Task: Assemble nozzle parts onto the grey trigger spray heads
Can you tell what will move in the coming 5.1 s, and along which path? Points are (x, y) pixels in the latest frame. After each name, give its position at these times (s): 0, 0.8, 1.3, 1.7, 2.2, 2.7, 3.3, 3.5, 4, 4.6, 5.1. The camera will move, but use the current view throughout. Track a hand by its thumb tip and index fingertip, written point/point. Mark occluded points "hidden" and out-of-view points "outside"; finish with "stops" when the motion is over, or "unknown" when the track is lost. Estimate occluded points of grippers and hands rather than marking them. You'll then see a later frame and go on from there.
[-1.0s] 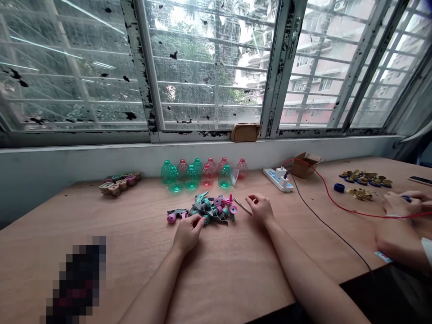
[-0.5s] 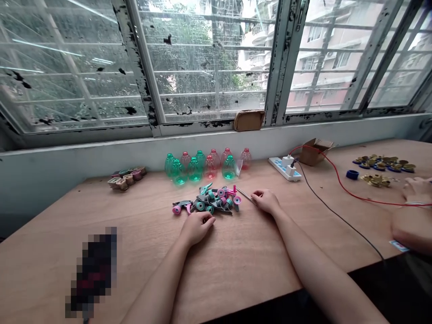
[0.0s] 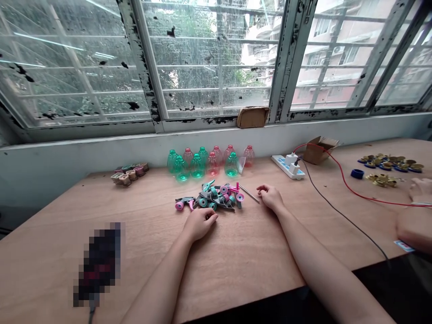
metal tweezers: (250, 195) (250, 195) (247, 192) (254, 182) (255, 180) (246, 191) hidden hidden hidden hidden (237, 211)
pink and grey trigger spray head: (239, 195) (239, 195) (239, 195) (239, 195) (239, 195) (238, 195) (246, 190) (245, 193) (226, 213) (220, 219) (224, 221)
left hand: (217, 215)/(216, 221) (216, 214)/(216, 220) (216, 214)/(215, 220) (215, 214)/(215, 221) (215, 214)/(215, 220) (215, 214)/(215, 220) (215, 214)/(215, 221) (216, 214)/(214, 221) (224, 229)/(223, 214) (223, 229)/(225, 218) (223, 227)/(227, 223)
right hand: (262, 192)/(257, 191) (256, 188)/(255, 190) (250, 193)/(250, 194) (257, 185)/(255, 187) (253, 184)/(249, 187) (237, 202)/(237, 194) (242, 195)/(245, 194) (244, 199)/(244, 195) (224, 221)/(225, 212) (219, 229)/(220, 215) (235, 213)/(229, 215)

